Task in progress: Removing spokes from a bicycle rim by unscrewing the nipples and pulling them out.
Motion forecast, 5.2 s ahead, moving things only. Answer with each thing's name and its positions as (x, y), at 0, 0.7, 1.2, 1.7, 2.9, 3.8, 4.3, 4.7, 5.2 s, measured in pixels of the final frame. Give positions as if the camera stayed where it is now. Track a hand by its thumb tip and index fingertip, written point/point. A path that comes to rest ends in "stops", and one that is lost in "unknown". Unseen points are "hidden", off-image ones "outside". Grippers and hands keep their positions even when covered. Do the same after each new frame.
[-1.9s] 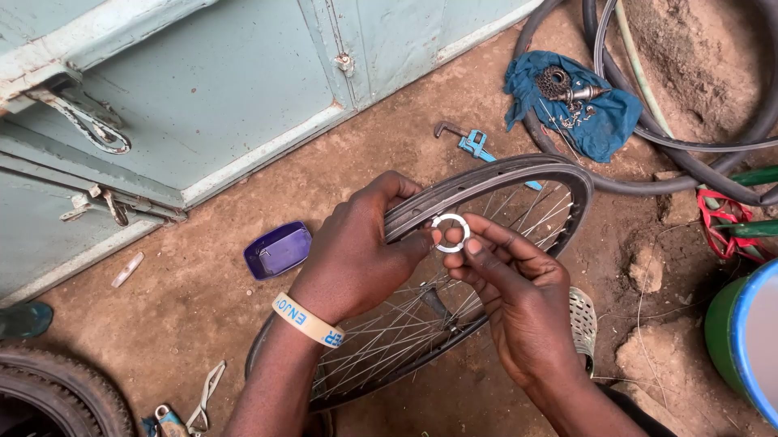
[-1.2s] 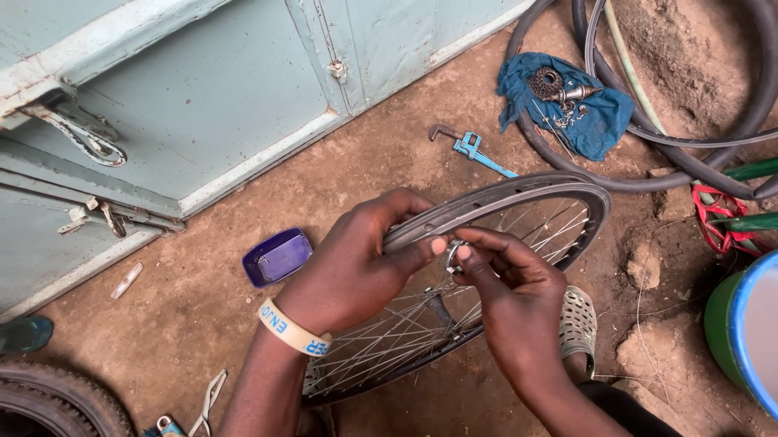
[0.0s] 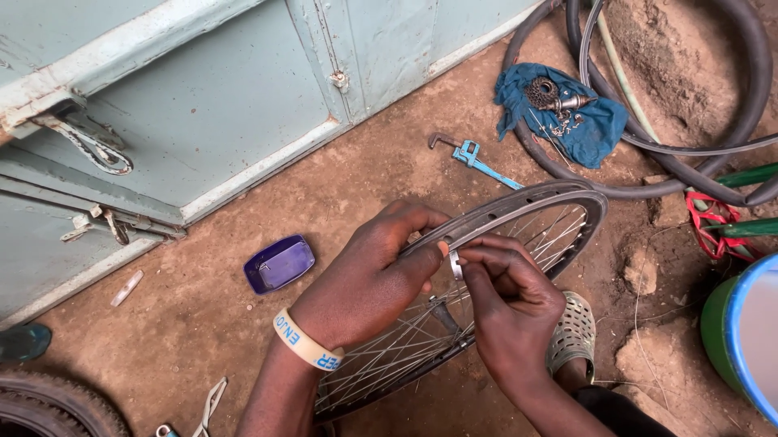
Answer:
spoked bicycle wheel: (440, 303) (439, 303) (426, 303) (426, 310) (446, 319) (446, 323) (443, 334) (413, 344) (368, 332)
silver ring spoke wrench: (456, 265) (453, 256) (442, 252) (434, 263) (435, 260) (437, 262) (444, 272) (429, 275) (381, 268)
left hand: (443, 245)/(462, 246) (438, 243)/(456, 238) (425, 232)/(435, 223) (416, 247)/(426, 234) (423, 256)/(435, 260) (426, 250)/(431, 234) (440, 255)/(431, 232) (419, 285)/(415, 253) (347, 299)/(349, 245)
right hand: (467, 259)/(460, 256) (465, 254)/(460, 242) (429, 276)/(448, 237) (439, 252)/(439, 245) (440, 270)/(426, 253) (449, 267)/(425, 250) (450, 272)/(439, 241) (440, 254)/(443, 240) (355, 294)/(380, 236)

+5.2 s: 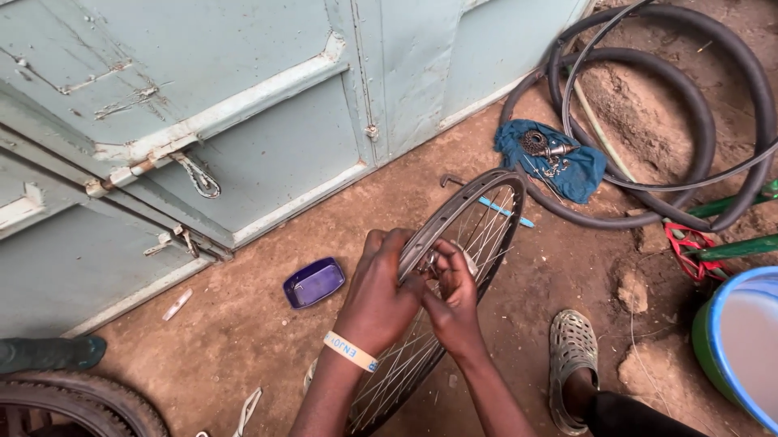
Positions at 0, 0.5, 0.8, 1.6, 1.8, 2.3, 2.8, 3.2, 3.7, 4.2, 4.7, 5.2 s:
spoked bicycle wheel: (432, 303) (431, 300) (431, 308) (443, 297) (446, 301) (449, 298) (447, 298) (443, 299) (449, 299) (461, 301) (482, 298) (483, 303)
silver ring spoke wrench: (433, 262) (424, 257) (424, 264) (430, 258) (426, 264) (426, 259) (425, 265) (462, 294) (437, 303) (452, 302) (482, 318) (493, 324)
left hand: (416, 278)/(415, 239) (409, 271)/(415, 248) (406, 281)/(417, 253) (415, 277)/(416, 236) (416, 278)/(419, 238) (411, 274)/(419, 235) (414, 277)/(419, 236) (412, 272)/(407, 268) (419, 276)/(415, 250) (440, 272)/(438, 248) (474, 293)/(472, 270) (491, 300)/(479, 268)
right hand: (413, 283)/(432, 238) (425, 257)/(412, 241) (435, 254)/(430, 247) (435, 249)/(439, 246) (437, 258)/(439, 237) (438, 248)/(430, 239) (440, 245)/(424, 264) (467, 263)/(459, 252) (433, 256)/(430, 263) (447, 254)/(444, 262) (477, 270)/(458, 280) (487, 274)/(470, 270)

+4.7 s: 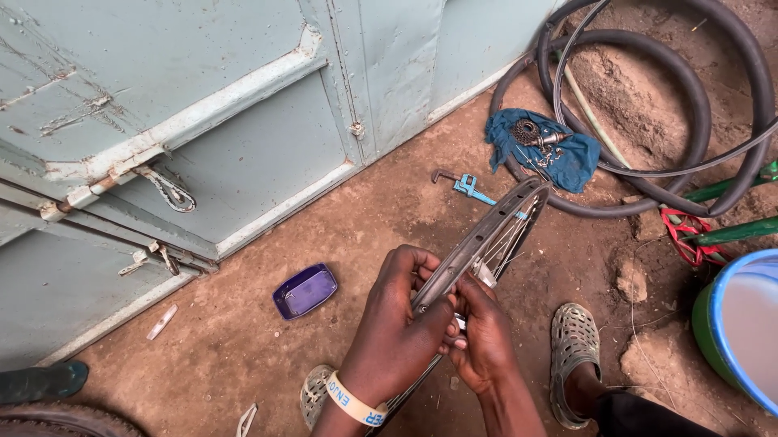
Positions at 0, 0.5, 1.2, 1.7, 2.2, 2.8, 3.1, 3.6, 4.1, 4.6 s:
spoked bicycle wheel: (456, 303) (457, 309) (461, 307) (484, 310) (522, 288) (537, 289) (537, 289) (544, 287) (548, 289) (532, 274)
silver ring spoke wrench: (459, 323) (470, 328) (471, 327) hidden hidden hidden hidden hidden (598, 291) (592, 284)
left hand: (444, 300)/(442, 277) (462, 306)/(450, 273) (467, 302)/(451, 273) (492, 289)/(502, 278) (541, 290)/(528, 292) (538, 295)/(548, 294) (534, 298)/(530, 296) (547, 290)/(546, 295) (554, 288)/(567, 285) (531, 291)/(543, 285)
right hand: (452, 274)/(434, 285) (462, 278)/(445, 274) (460, 281)/(431, 275) (508, 274)/(493, 279) (547, 242)/(545, 276) (559, 238)/(565, 277) (557, 239)/(558, 276) (562, 239)/(558, 272) (566, 234)/(592, 281) (557, 239)/(576, 280)

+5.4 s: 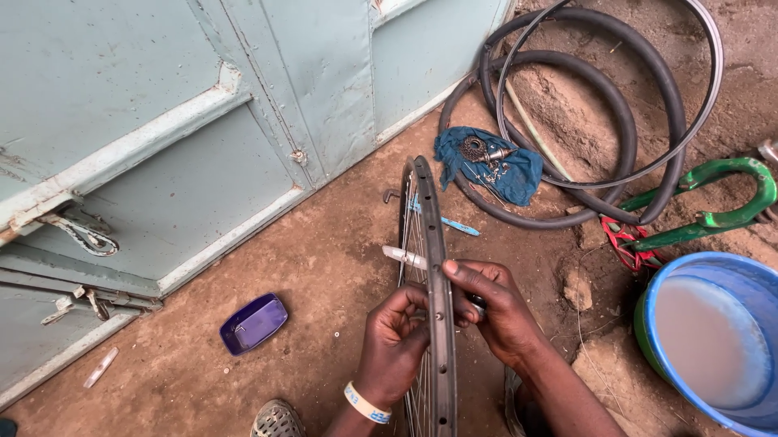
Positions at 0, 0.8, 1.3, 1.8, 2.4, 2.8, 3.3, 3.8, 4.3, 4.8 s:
spoked bicycle wheel: (428, 306) (423, 316) (427, 318) (431, 315) (436, 314) (434, 311) (434, 310) (427, 307) (420, 298) (409, 305)
silver ring spoke wrench: (478, 310) (474, 302) (487, 303) (491, 302) (494, 299) (490, 299) (490, 300) (473, 307) (459, 312) (439, 328)
left hand: (447, 317)/(439, 315) (435, 304)/(434, 304) (433, 308)/(430, 304) (439, 304)/(433, 303) (441, 305)/(451, 297) (438, 303)/(428, 299) (439, 302)/(439, 300) (431, 297)/(432, 285) (421, 289)/(421, 268) (406, 302)/(401, 285)
right hand: (447, 265)/(449, 301) (442, 261)/(448, 296) (456, 261)/(482, 300) (461, 257)/(485, 299) (464, 255)/(485, 296) (460, 253)/(485, 296) (459, 254)/(482, 298) (456, 265)/(450, 280) (436, 274)/(434, 262) (420, 290)/(406, 276)

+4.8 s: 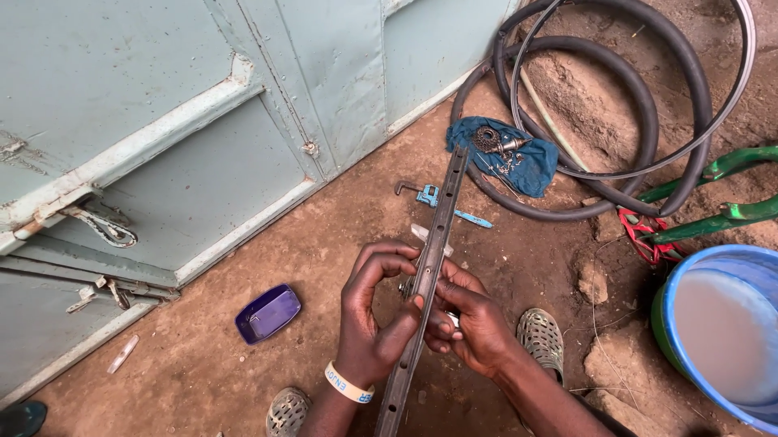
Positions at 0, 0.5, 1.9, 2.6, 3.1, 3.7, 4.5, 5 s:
left hand: (419, 295)/(414, 278) (415, 300)/(407, 287) (416, 310)/(407, 296) (422, 310)/(413, 299) stops
right hand: (433, 283)/(418, 268) (433, 283)/(419, 284) (426, 286)/(413, 280) (429, 279)/(418, 288) (428, 280)/(415, 291) (433, 285)/(416, 282) stops

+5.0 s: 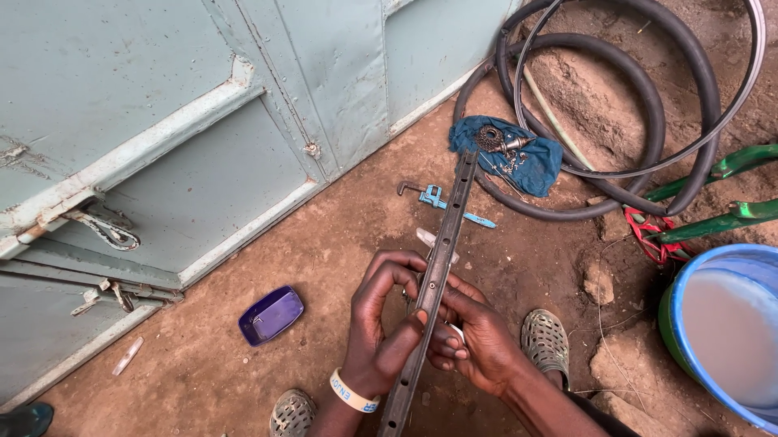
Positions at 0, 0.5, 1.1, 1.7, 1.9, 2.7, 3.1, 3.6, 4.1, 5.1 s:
spoked bicycle wheel: (429, 299) (433, 297) (448, 310) (452, 311) (449, 312) (451, 314) (437, 306) (435, 303) (435, 309) (427, 309)
left hand: (424, 310)/(414, 301) (423, 318)/(413, 308) (449, 298)/(459, 297) (466, 314)/(453, 311) (465, 309)/(471, 304) (459, 310)/(465, 299) (456, 310)/(442, 303) (446, 302)/(440, 303) (453, 307)/(454, 302) (454, 308)/(451, 307)
right hand: (432, 285)/(416, 287) (457, 265)/(442, 291) (474, 277)/(482, 307) (475, 269)/(467, 285) (475, 268)/(460, 273) (457, 271)/(442, 287) (452, 271)/(438, 289) (451, 265)/(438, 283) (453, 266)/(443, 281) (449, 271)/(442, 279)

